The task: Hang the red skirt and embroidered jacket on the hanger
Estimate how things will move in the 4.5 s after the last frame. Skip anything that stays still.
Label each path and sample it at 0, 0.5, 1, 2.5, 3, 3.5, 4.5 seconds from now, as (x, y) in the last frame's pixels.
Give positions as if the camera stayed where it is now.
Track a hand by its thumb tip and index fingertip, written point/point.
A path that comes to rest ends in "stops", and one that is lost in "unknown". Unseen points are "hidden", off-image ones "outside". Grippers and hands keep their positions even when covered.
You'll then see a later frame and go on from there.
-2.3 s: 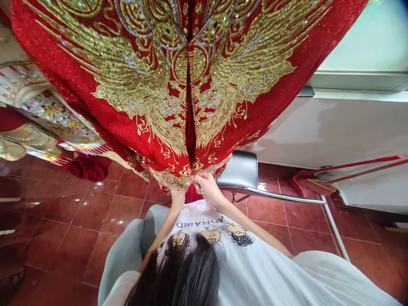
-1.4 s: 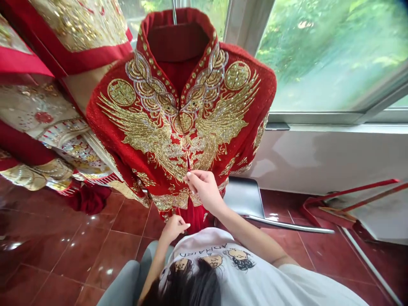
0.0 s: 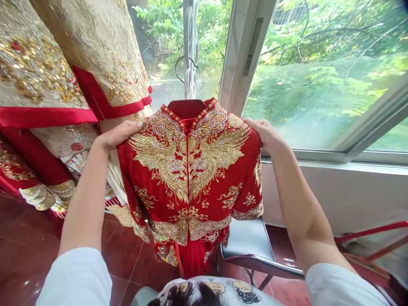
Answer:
red jacket with gold embroidery: (189, 170) (188, 176) (191, 179) (314, 220) (316, 239) (324, 299) (324, 299)
red drawstring skirt: (193, 257) (193, 257) (193, 257) (193, 257) (198, 187) (197, 188) (194, 193)
left hand: (143, 125)/(148, 134) (173, 146)/(171, 150) (185, 144)/(169, 124) (117, 174)/(116, 169) (182, 195)/(186, 192) (185, 178)/(188, 176) (176, 237)/(171, 234)
right hand: (244, 118)/(242, 134) (205, 137)/(213, 158) (186, 192)/(191, 205) (339, 194)/(334, 197) unknown

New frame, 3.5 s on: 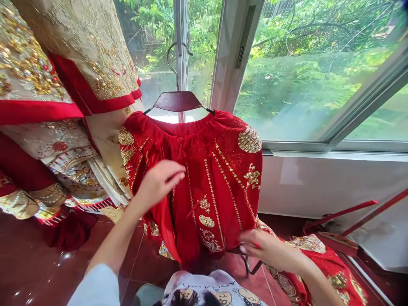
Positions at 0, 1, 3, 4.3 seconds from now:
red drawstring skirt: (194, 183) (192, 188) (198, 195) (193, 213)
left hand: (182, 174)/(185, 171) (176, 234)/(171, 232) (173, 135)/(165, 142) (119, 168)/(123, 173)
right hand: (235, 235)/(229, 237) (196, 198)/(197, 196) (223, 188)/(218, 196) unknown

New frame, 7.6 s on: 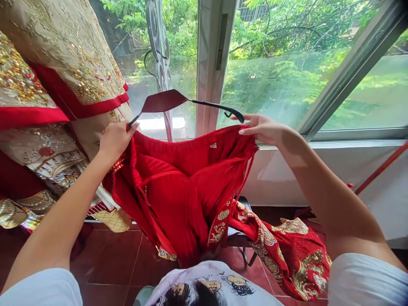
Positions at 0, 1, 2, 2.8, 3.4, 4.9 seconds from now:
red drawstring skirt: (186, 197) (176, 192) (171, 190) (180, 182) (179, 188) (179, 186)
dark red clothes hanger: (164, 100) (161, 103) (158, 103) (155, 101) (170, 104) (164, 101)
left hand: (136, 124)/(128, 130) (127, 127)/(119, 124) (88, 79)/(106, 97) (207, 108)/(197, 113) (186, 105)/(188, 105) (143, 97)/(136, 101)

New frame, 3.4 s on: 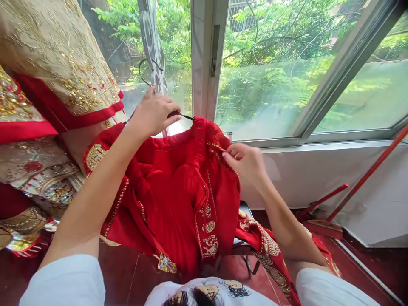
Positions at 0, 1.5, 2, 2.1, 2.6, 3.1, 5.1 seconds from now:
red drawstring skirt: (178, 200) (179, 198) (180, 203) (181, 203) (168, 204) (173, 195) (179, 189)
dark red clothes hanger: (167, 112) (162, 110) (156, 112) (157, 111) (152, 111) (161, 111) (161, 111)
left hand: (184, 114)/(185, 113) (139, 106)/(132, 110) (127, 143)/(124, 151) (108, 127)/(104, 136) (126, 131)/(123, 146) (149, 197)/(144, 194) (149, 119)/(148, 136)
right hand: (223, 152)/(223, 154) (196, 101)/(197, 104) (164, 112)/(175, 115) (165, 112)/(177, 115) (164, 113)/(171, 121) (200, 177)/(202, 178) (160, 132)/(161, 136)

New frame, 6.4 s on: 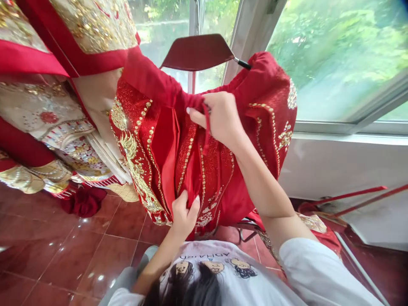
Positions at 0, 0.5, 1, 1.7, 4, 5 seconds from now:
red drawstring skirt: (201, 149) (196, 154) (210, 159) (209, 155) (214, 156) (216, 156)
left hand: (195, 195)/(192, 204) (201, 216)/(202, 220) (198, 211)/(192, 220) (195, 196)/(196, 202) unknown
right hand: (185, 113)/(208, 118) (232, 176)/(218, 169) (198, 210)/(203, 216) (208, 186)/(207, 195) (194, 154)/(191, 167) (205, 166)/(200, 173)

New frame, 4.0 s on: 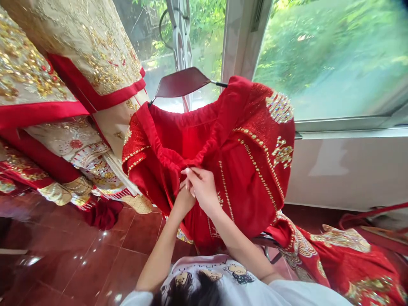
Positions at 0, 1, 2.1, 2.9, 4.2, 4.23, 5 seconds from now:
red drawstring skirt: (207, 166) (209, 165) (210, 169) (207, 169) (206, 182) stops
right hand: (187, 165)/(187, 177) (196, 175)/(195, 182) (195, 182)/(198, 190) (208, 175)/(212, 184) (236, 127)/(239, 132) (235, 127)/(239, 132) (218, 132)/(213, 131)

